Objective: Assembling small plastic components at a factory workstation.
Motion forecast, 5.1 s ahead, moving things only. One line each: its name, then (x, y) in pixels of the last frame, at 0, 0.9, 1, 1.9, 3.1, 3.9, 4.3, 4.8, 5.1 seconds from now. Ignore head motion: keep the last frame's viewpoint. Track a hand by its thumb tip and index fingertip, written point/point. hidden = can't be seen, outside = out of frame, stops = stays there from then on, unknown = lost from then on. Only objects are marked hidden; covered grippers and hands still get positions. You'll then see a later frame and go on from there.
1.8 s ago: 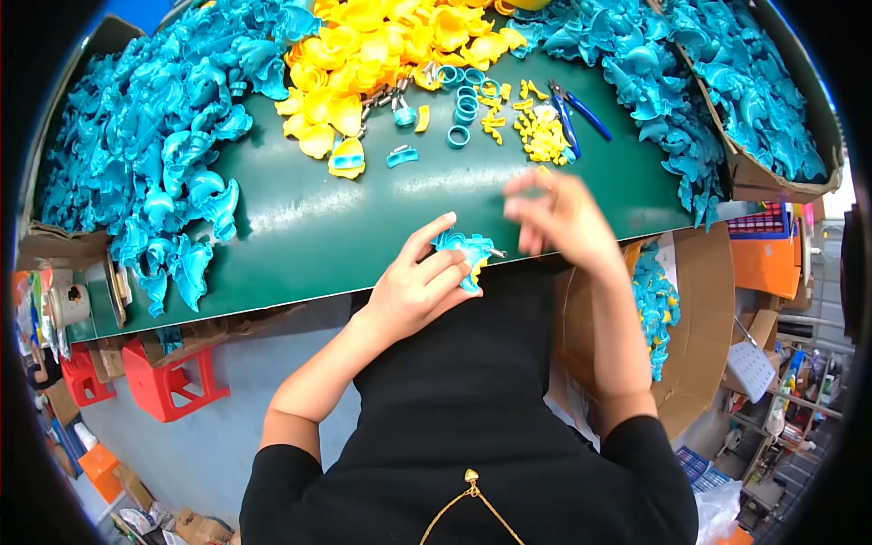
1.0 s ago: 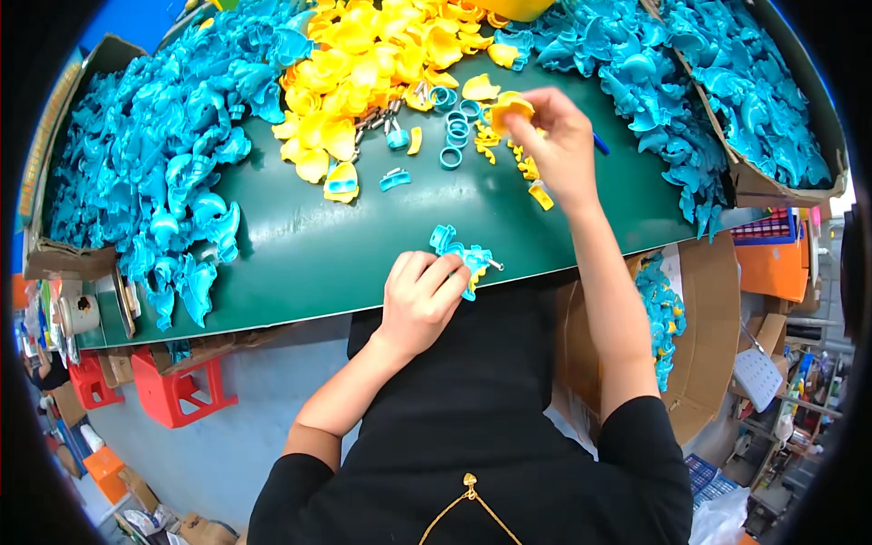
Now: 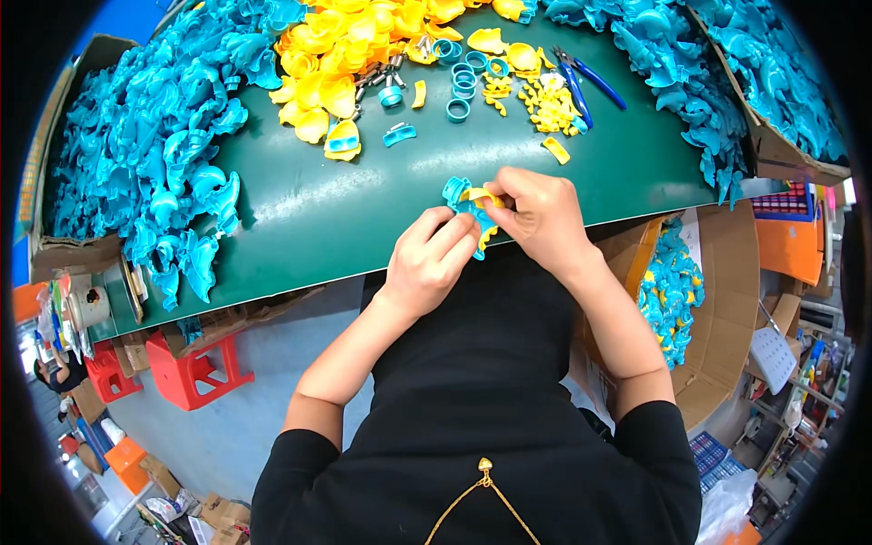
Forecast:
teal toy shell half with yellow teeth and metal pin: (469, 207) (494, 254) (490, 248) (482, 247) (460, 224) (459, 210) (510, 141) (532, 140) (518, 181)
yellow curved belly piece: (481, 196) (463, 254) (458, 251) (457, 254) (479, 258) (488, 227) hidden hidden hidden
teal toy shell half: hidden hidden hidden (628, 48) (495, 216) (462, 236) (515, 150) (539, 155) (515, 201)
teal plastic ring: hidden hidden hidden hidden hidden hidden hidden (483, 158) (479, 185)
left hand: (464, 242)/(473, 228) (442, 222)/(488, 202) (431, 226)/(481, 193) (427, 227)/(501, 205) (474, 269)/(454, 169) (451, 258)/(438, 205) (452, 169)/(455, 149) (477, 160)/(483, 136) (472, 189)/(481, 159)
right hand: (486, 202)/(502, 195) (628, 52)/(633, 37) (620, 52)/(623, 37) (633, 30)/(631, 28) (484, 249)/(496, 187) (493, 262)/(497, 197) (505, 161)/(507, 120) (553, 176)/(546, 113) (506, 241)/(540, 165)

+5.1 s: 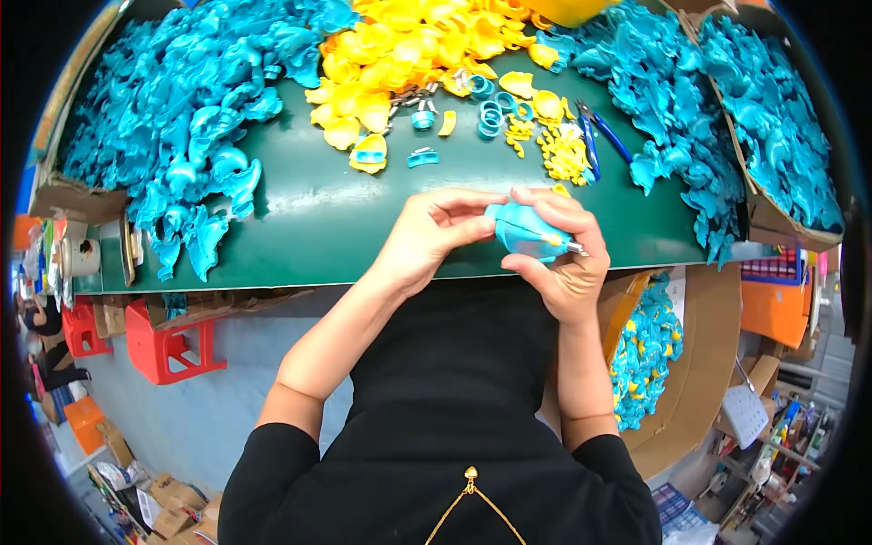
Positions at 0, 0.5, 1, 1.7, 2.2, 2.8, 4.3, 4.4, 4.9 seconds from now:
teal toy shell half with yellow teeth and metal pin: (530, 221) (512, 217) hidden hidden hidden hidden hidden hidden hidden
teal toy shell half: hidden hidden (257, 176) (481, 238) (483, 233) (483, 232) (471, 229) (474, 228) (464, 243)
small yellow teeth piece: hidden hidden hidden (496, 168) (523, 204) (519, 212) (489, 233) (490, 233) (482, 250)
yellow curved belly piece: hidden hidden hidden hidden hidden hidden (463, 80) (464, 79) (464, 115)
left hand: (487, 221)/(498, 194) (490, 231)/(488, 207) (264, 196)/(261, 187) (465, 265)/(474, 256) (463, 264)/(482, 248) (469, 261)/(481, 248) (456, 259)/(468, 246) (469, 265)/(469, 245) (476, 274)/(455, 262)
right hand: (512, 272)/(554, 209) (492, 234)/(503, 204) (665, 315)/(669, 319) (503, 177)/(509, 175) (504, 207)/(516, 202) (525, 221)/(529, 195) (470, 90)/(466, 82) (476, 94)/(471, 85) (502, 118)/(499, 108)

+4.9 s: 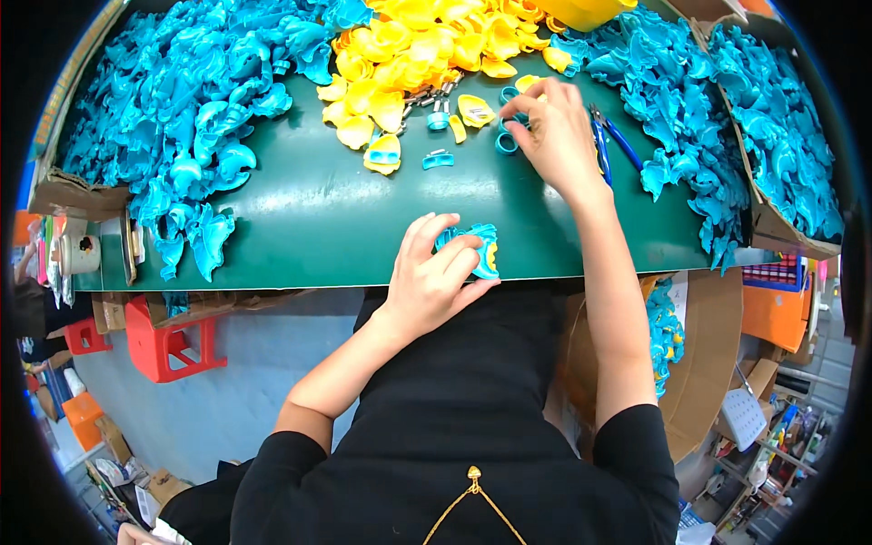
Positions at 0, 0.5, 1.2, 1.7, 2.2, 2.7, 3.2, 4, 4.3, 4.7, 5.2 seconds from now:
teal toy shell half: (474, 248) (473, 250) (469, 266) (469, 275) (480, 278) (468, 286) (469, 242) (466, 236) (458, 235) stops
small yellow teeth piece: (492, 255) (487, 258) (482, 278) (480, 288) (489, 292) (471, 295) (480, 254) (478, 243) (471, 252) stops
small metal pin: hidden (481, 123) (494, 259) (494, 269) (505, 275) (492, 289) (491, 239) (490, 229) (488, 240) stops
yellow curved belly piece: hidden hidden hidden hidden hidden hidden hidden (473, 61) (483, 156) (475, 215) (464, 217)
left hand: (486, 279)/(466, 267) (481, 282)/(467, 270) (472, 298)/(459, 286) (469, 303)/(450, 296) (479, 313)/(452, 303) (453, 320)/(452, 290) (458, 267)/(459, 259) (453, 256)/(460, 242) stops
right hand: (512, 122)/(509, 111) (481, 131)/(486, 121) (500, 250)/(497, 250) (497, 260)/(496, 260) (503, 273)/(508, 277) (473, 256)/(474, 243) (449, 75)/(447, 62) (471, 60)/(454, 37) (494, 153)/(491, 141) (485, 222)/(482, 210) (474, 220)/(476, 209)

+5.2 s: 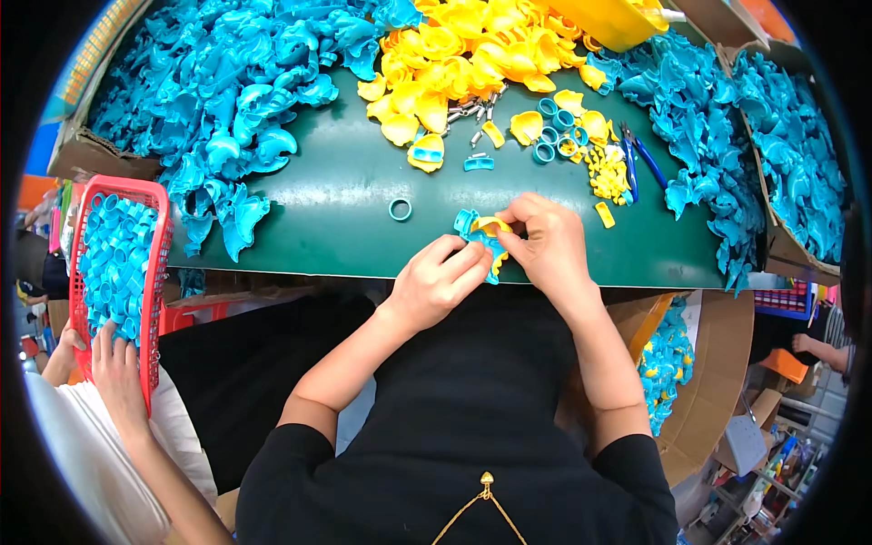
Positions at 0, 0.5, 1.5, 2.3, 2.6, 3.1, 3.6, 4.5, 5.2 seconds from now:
teal toy shell half: (480, 238) (489, 242) (495, 231) (516, 266) (497, 256) (474, 246) (479, 253) (515, 230) (537, 246)
small yellow teeth piece: (497, 264) (503, 263) (513, 244) (527, 244) (497, 227) (466, 232) (484, 243) hidden hidden
small metal pin: (522, 250) (524, 248) hidden (500, 225) (465, 223) (458, 257) (482, 270) (477, 228) (490, 251)
yellow curved belly piece: (490, 225) (496, 228) (498, 208) (489, 262) (474, 264) (485, 269) (490, 285) (512, 251) (533, 269)
teal toy shell half: (684, 192) (684, 192) (684, 192) (684, 191) (590, 243) (526, 229) (506, 255) (539, 267) (548, 290)
left hand: (471, 268)/(488, 254) (476, 268)/(491, 252) (317, 159)/(288, 103) (479, 235)/(519, 232) (454, 247)/(502, 217) (480, 287)/(466, 198) (496, 302)/(485, 203) (510, 237)/(511, 204) (526, 304)/(524, 223)
right hand: (501, 229)/(505, 216) (517, 169)/(486, 143) (511, 217)/(503, 198) (673, 210)/(677, 197) (588, 222)/(569, 194) (517, 245)/(531, 207) (492, 277)/(502, 230) (514, 276)/(541, 236) (533, 300)/(560, 249)

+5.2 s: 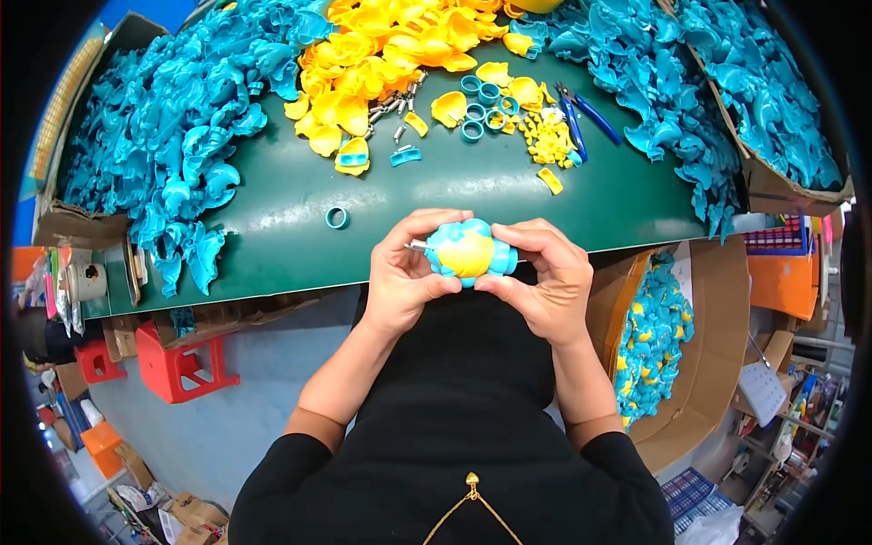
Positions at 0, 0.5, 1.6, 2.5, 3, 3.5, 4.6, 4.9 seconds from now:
teal toy shell half: (467, 230) (461, 219) (530, 153) (481, 197) (480, 186) hidden hidden hidden
small metal pin: (418, 245) (411, 229) (566, 180) (507, 200) (505, 188) hidden hidden hidden
teal toy shell half: (470, 277) (462, 264) (538, 170) (483, 207) (473, 205) hidden hidden hidden
teal plastic ring: hidden (474, 128) (487, 161) hidden hidden hidden hidden hidden
small yellow teeth piece: hidden hidden hidden hidden hidden hidden (534, 149) (494, 169)
left hand: (465, 292)/(450, 209) (407, 241)/(436, 210) (471, 158)/(475, 157) (475, 218)/(471, 189) (468, 213)/(459, 177) (226, 190)/(221, 160) (204, 183)/(214, 155) (220, 184)/(218, 160)
right hand: (475, 286)/(493, 229) (466, 284)/(482, 218) (526, 193)/(545, 144) (480, 220)/(480, 192) (486, 194)/(481, 183) (650, 289)/(656, 282) (537, 155)/(543, 145) (506, 180)/(512, 176)

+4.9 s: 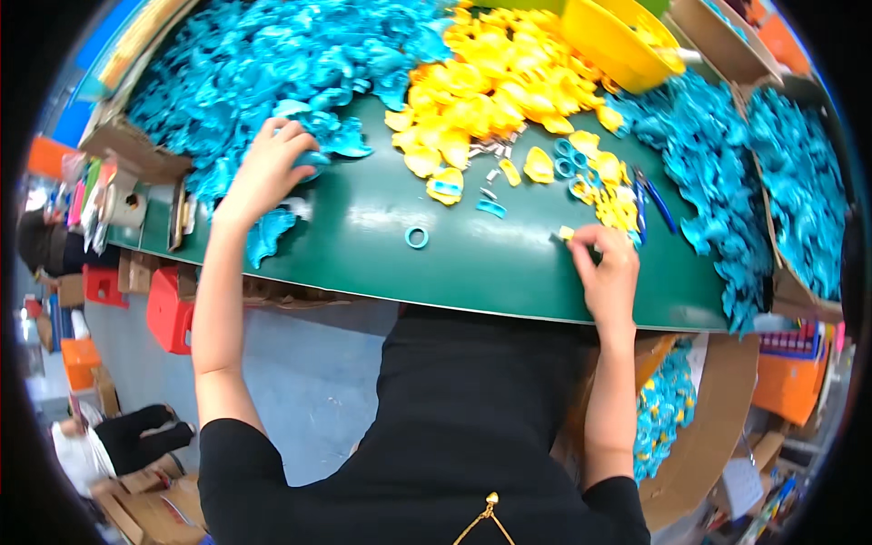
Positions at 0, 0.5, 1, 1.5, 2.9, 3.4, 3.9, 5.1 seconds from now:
teal toy shell half: (308, 161) (504, 253) (524, 276) (522, 273) (517, 287) (514, 293) (515, 293) (509, 287)
teal toy shell half: hidden (452, 225) (443, 203) stops
small yellow teeth piece: (565, 233) (538, 229) (547, 266) (532, 271) (526, 302) (520, 309) (522, 309) (518, 302)
left hand: (305, 171)/(310, 148) (485, 274)/(493, 271) (510, 295)/(517, 281) (507, 294)/(517, 282) (511, 313)/(518, 294) (497, 314)/(511, 294) (495, 312)/(513, 294) (501, 304)/(511, 294)
right hand: (573, 245)/(580, 243) (539, 242)/(549, 209) (551, 277)/(556, 273) (540, 283)/(541, 280) (508, 158)/(512, 151) (544, 296)/(547, 293) (542, 301)/(544, 293) (541, 147)/(531, 137)

